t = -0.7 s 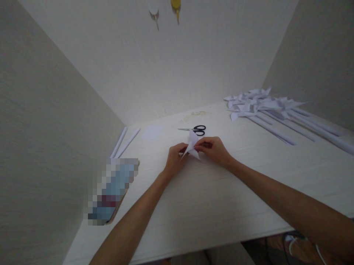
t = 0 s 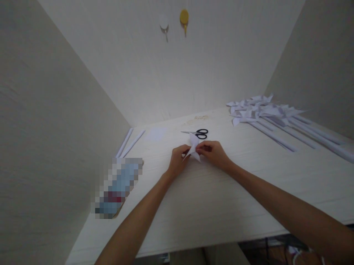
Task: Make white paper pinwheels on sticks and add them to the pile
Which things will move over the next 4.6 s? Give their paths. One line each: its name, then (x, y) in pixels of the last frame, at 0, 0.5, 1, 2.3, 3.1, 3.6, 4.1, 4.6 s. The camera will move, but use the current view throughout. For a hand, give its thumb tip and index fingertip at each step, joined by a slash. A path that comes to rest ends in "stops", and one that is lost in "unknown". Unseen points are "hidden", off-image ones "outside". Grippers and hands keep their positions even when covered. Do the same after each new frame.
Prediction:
white paper pinwheel head: (194, 148) (194, 147) (194, 148) (199, 139) (203, 143) (203, 144) (202, 146) (200, 148)
rolled white paper stick: (133, 145) (133, 145) (133, 145) (127, 145) (181, 173) (176, 181) (178, 183) (182, 184)
left hand: (194, 153)/(196, 154) (196, 151)/(195, 152) (191, 150)/(195, 151) (139, 135)/(139, 139) (188, 154)/(192, 148) stops
right hand: (197, 151)/(196, 151) (196, 149)/(198, 152) (197, 149)/(197, 152) (198, 142)/(199, 145) (206, 141)/(208, 142) (205, 143)/(207, 144) (204, 144)/(207, 145) (202, 144)/(205, 146)

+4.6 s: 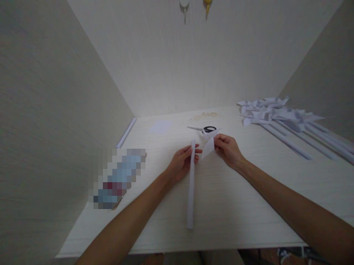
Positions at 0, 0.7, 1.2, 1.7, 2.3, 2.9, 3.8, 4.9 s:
rolled white paper stick: (191, 182) (188, 179) (188, 179) (188, 177) (190, 180) (190, 180) (183, 178) (183, 181)
right hand: (212, 142)/(214, 144) (212, 142)/(212, 145) (213, 143)/(210, 144) (214, 143)/(212, 144) (213, 143)/(210, 144) (214, 143)/(211, 145) (216, 141)/(212, 143) (212, 146)/(207, 150)

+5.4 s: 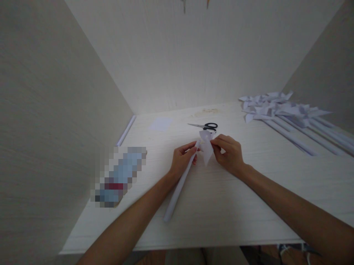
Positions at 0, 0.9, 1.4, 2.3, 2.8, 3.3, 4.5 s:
right hand: (213, 144)/(208, 148) (213, 144)/(210, 149) (214, 144)/(210, 149) (214, 145)/(209, 149) (211, 147)/(206, 151) (211, 146)/(207, 148) (209, 148)/(214, 153)

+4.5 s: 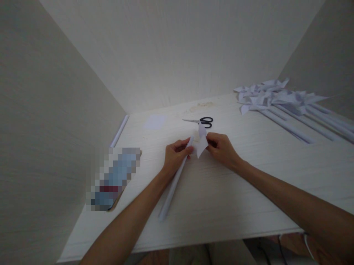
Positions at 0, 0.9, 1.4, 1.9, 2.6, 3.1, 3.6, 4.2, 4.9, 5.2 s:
rolled white paper stick: (176, 177) (176, 172) (177, 178) (191, 165) (198, 172) (198, 168) (200, 162) (200, 162) (200, 166) (202, 168)
left hand: (196, 148)/(193, 139) (187, 140)/(187, 137) (203, 147)/(197, 146) (203, 161)/(197, 176) (207, 173)/(193, 184) (206, 169)/(195, 181) (200, 168)/(194, 174) (198, 168)/(190, 171) (197, 172)/(189, 175) (200, 177)/(190, 185)
right hand: (205, 143)/(209, 149) (209, 141)/(205, 143) (204, 152)/(197, 152) (209, 152)/(210, 154) (209, 160)/(214, 161) (208, 162)/(213, 159) (210, 163)/(214, 160) (210, 162)/(216, 162) (211, 167)/(218, 168) (213, 167)/(218, 164)

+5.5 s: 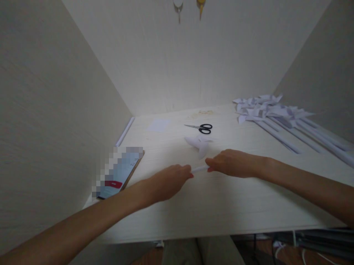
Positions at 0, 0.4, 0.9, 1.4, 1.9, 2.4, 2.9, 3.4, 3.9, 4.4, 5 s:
rolled white paper stick: (199, 169) (200, 173) (202, 175) (202, 167) (204, 166) (201, 154) (199, 156) stops
left hand: (195, 176)/(188, 182) (196, 180)/(187, 187) (196, 182)/(189, 186) (195, 174)/(187, 181) (198, 173)/(194, 175) (200, 159)/(201, 163) (199, 155)/(204, 160) (199, 159)/(198, 166) (199, 161)/(199, 167) (198, 157)/(201, 160) (200, 157)/(202, 160)
right hand: (210, 170)/(213, 168) (210, 171)/(215, 169) (213, 174)/(218, 173) (214, 166)/(220, 165) (215, 167)/(219, 170) (214, 148)/(216, 143) (203, 152)/(201, 156) (202, 157)/(200, 162) (200, 157)/(201, 161) (205, 152)/(215, 154) (204, 153)/(214, 156)

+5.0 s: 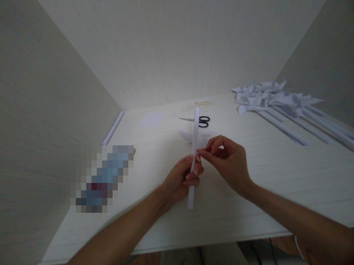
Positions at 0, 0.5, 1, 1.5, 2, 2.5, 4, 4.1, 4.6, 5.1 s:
left hand: (196, 157)/(199, 160) (195, 155)/(197, 161) (197, 156)/(200, 160) (195, 156)/(199, 160) (198, 157)/(200, 162) (196, 160)/(196, 167) (199, 155)/(201, 161) stops
right hand: (201, 152)/(213, 155) (202, 151)/(215, 154) (201, 154)/(214, 156) (203, 151)/(214, 152) (200, 156)/(211, 159) (199, 151)/(199, 146) (200, 154)/(198, 156) (201, 154)/(199, 157) (203, 155)/(203, 159) (204, 156)/(206, 159)

